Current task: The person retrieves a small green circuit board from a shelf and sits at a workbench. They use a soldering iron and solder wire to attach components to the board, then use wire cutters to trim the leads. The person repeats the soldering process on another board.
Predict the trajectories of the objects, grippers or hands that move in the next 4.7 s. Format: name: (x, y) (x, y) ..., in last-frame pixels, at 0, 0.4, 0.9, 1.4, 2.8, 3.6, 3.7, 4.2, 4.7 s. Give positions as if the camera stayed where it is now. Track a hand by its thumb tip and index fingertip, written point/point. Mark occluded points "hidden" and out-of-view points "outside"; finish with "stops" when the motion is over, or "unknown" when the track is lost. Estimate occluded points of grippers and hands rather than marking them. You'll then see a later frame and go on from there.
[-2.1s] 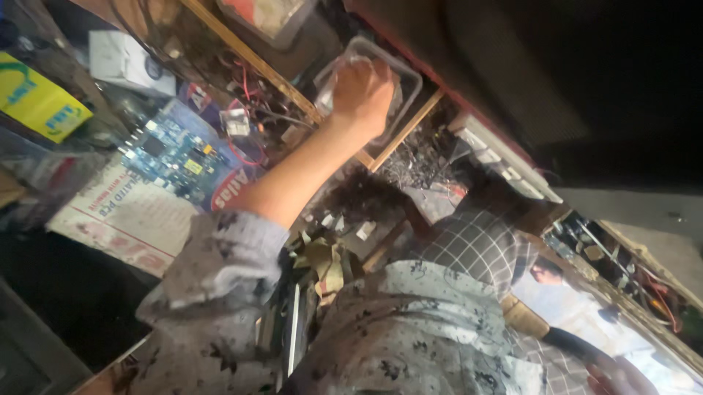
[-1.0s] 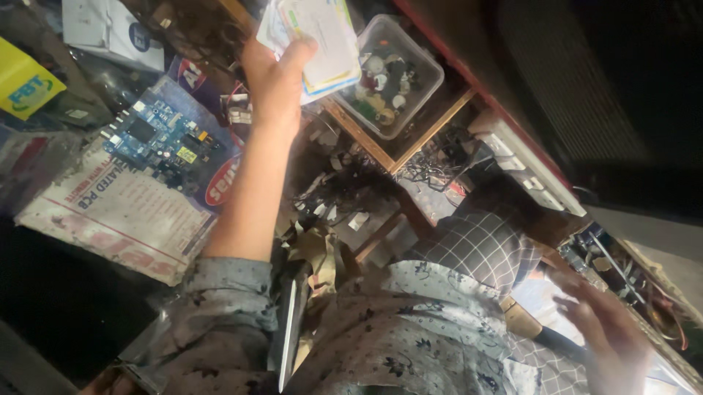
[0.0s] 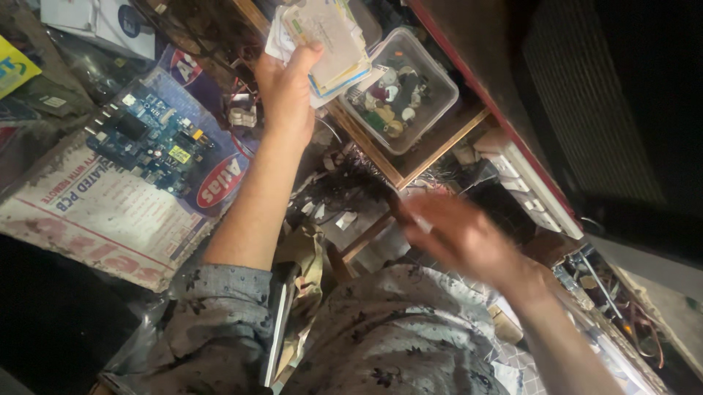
stack of paper cards: (324, 48) (321, 46) (323, 54) (321, 53) (317, 53) (310, 53) stops
left hand: (321, 23)/outside (322, 22)/outside (320, 26)/outside (321, 18)/outside (320, 15)/outside (309, 25)/outside stops
right hand: (401, 237)/(397, 210) (346, 156)/(370, 100) (399, 261)/(393, 227) (365, 182)/(388, 140) (365, 78)/(358, 46) (350, 82)/(359, 50) (387, 90)/(391, 64) (412, 36)/outside (403, 10)/outside

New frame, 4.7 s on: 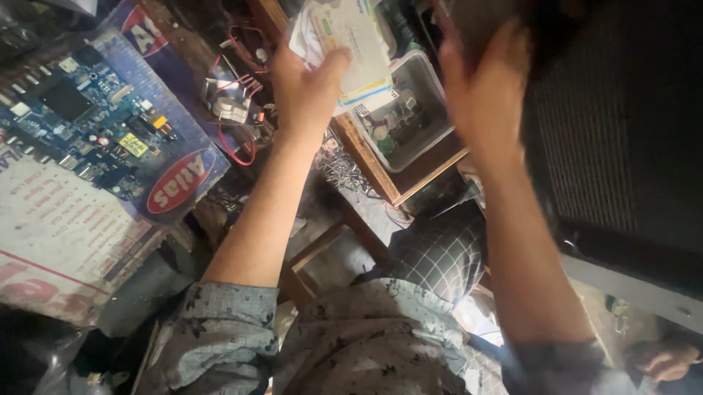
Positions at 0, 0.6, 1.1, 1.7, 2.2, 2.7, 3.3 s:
stack of paper cards: (347, 50) (353, 61) (360, 60) (362, 64) (360, 60) stops
left hand: (354, 23)/outside (357, 32)/outside (370, 23)/outside stops
right hand: (440, 28)/outside (452, 223)/(448, 216) (421, 102)/(415, 93) (373, 96)/(367, 83) (384, 117)/(381, 99) (517, 94)/(461, 70) (382, 121)/(386, 107)

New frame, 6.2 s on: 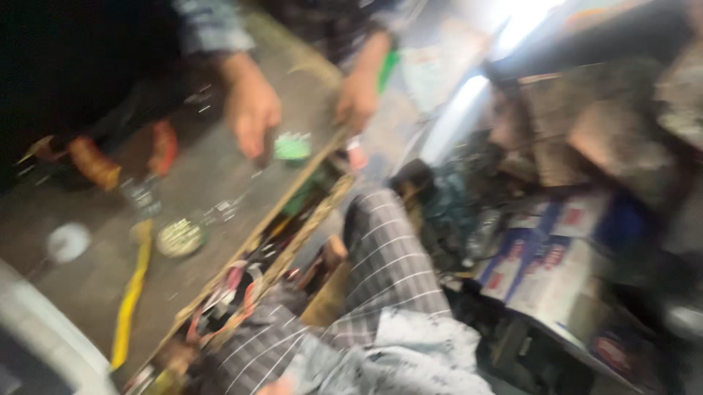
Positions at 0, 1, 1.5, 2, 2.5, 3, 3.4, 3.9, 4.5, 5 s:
small green circuit board with sockets: (292, 147) (292, 147) (292, 147) (292, 147) (292, 147) (311, 169) stops
right hand: (604, 52)/(607, 46) (437, 50)/(434, 45) (379, 254)/(375, 252) (368, 227)/(366, 219) (302, 162)/(302, 130) (317, 179)/(309, 146) (328, 163)/(309, 150) (324, 154)/(307, 147) stops

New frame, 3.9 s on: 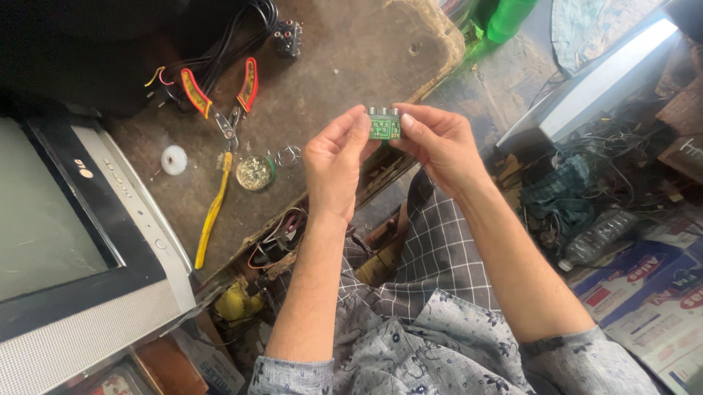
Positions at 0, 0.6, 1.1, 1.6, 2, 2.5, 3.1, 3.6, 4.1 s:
small green circuit board with sockets: (383, 126) (385, 124) (386, 125) (386, 124) (388, 125) (385, 120) (360, 115) stops
left hand: (364, 116)/(368, 104) (365, 112)/(368, 102) (368, 111)/(371, 101) (365, 109)/(369, 99) (374, 108)/(382, 109) (371, 104)/(384, 107) (378, 142)/(359, 125) (313, 330)/(319, 327) (271, 356)/(253, 345)
right hand: (401, 110)/(385, 100) (403, 104)/(384, 97) (399, 108)/(387, 95) (385, 125)/(386, 90) (387, 122)/(384, 93) (379, 114)/(381, 90) (354, 115)/(352, 73) (527, 198)/(544, 181) (344, 232)/(349, 199)

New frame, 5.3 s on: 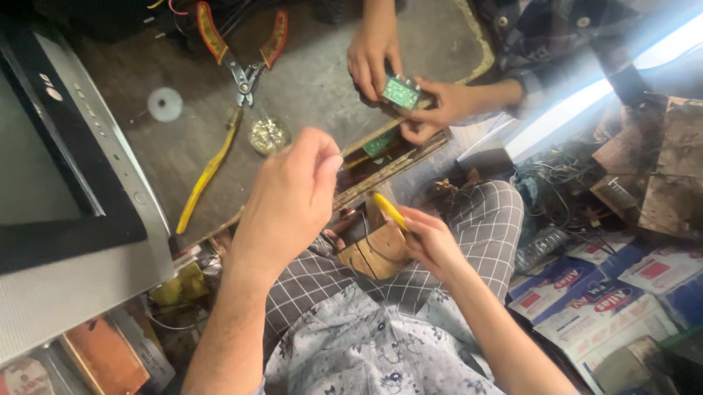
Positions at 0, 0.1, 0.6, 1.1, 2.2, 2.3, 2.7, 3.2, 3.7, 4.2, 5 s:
yellow-handled soldering iron: (387, 208) (425, 231) (597, 199) (607, 102) (532, 94) (530, 94) (528, 94) (527, 90) (525, 87) (527, 85) (532, 86)
left hand: (337, 158)/(333, 151) (337, 166)/(340, 152) (378, 124)/(369, 124) (396, 116)/(387, 116) stops
right hand: (397, 210)/(382, 194) (439, 238)/(421, 226) (589, 236)/(616, 208) (627, 125)/(647, 106) (561, 102)/(571, 83) (559, 104)/(565, 82) (555, 103)/(562, 83) (554, 100)/(560, 77) (556, 96)/(562, 73) (558, 91)/(562, 72) (573, 88)/(573, 79)

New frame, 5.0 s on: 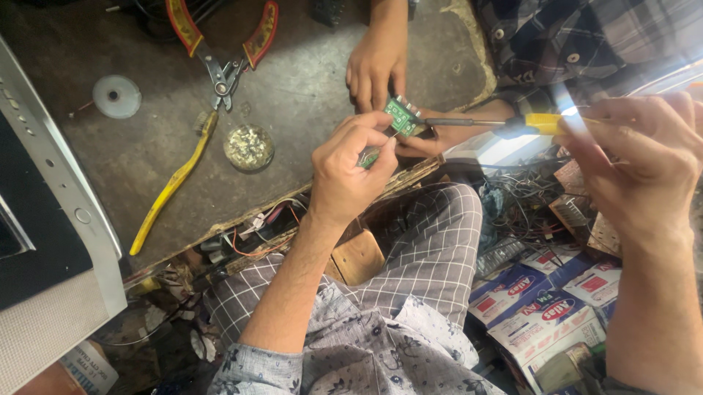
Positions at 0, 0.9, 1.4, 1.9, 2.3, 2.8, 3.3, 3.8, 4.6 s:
yellow-handled soldering iron: (532, 124) (527, 123) (531, 121) (526, 125) (542, 134) (525, 140) (526, 136) (527, 137) (531, 141)
solder wire: (394, 135) (395, 133) (379, 129) (372, 127) (399, 140) stops
left hand: (391, 141)/(382, 140) (391, 138)/(382, 135) (384, 137)/(372, 132) (368, 141)/(360, 132) (391, 148)/(383, 142) (391, 148)/(385, 142) (393, 146)/(386, 140) (391, 147)/(384, 145) (389, 147)/(382, 145)
right hand: (571, 133)/(574, 126) (560, 136)/(563, 110) (562, 132)/(572, 111) (557, 137)/(564, 110) (581, 146)/(585, 137) (558, 154)/(562, 139) (556, 153)/(561, 132) (563, 151)/(568, 138) (566, 156)/(571, 140)

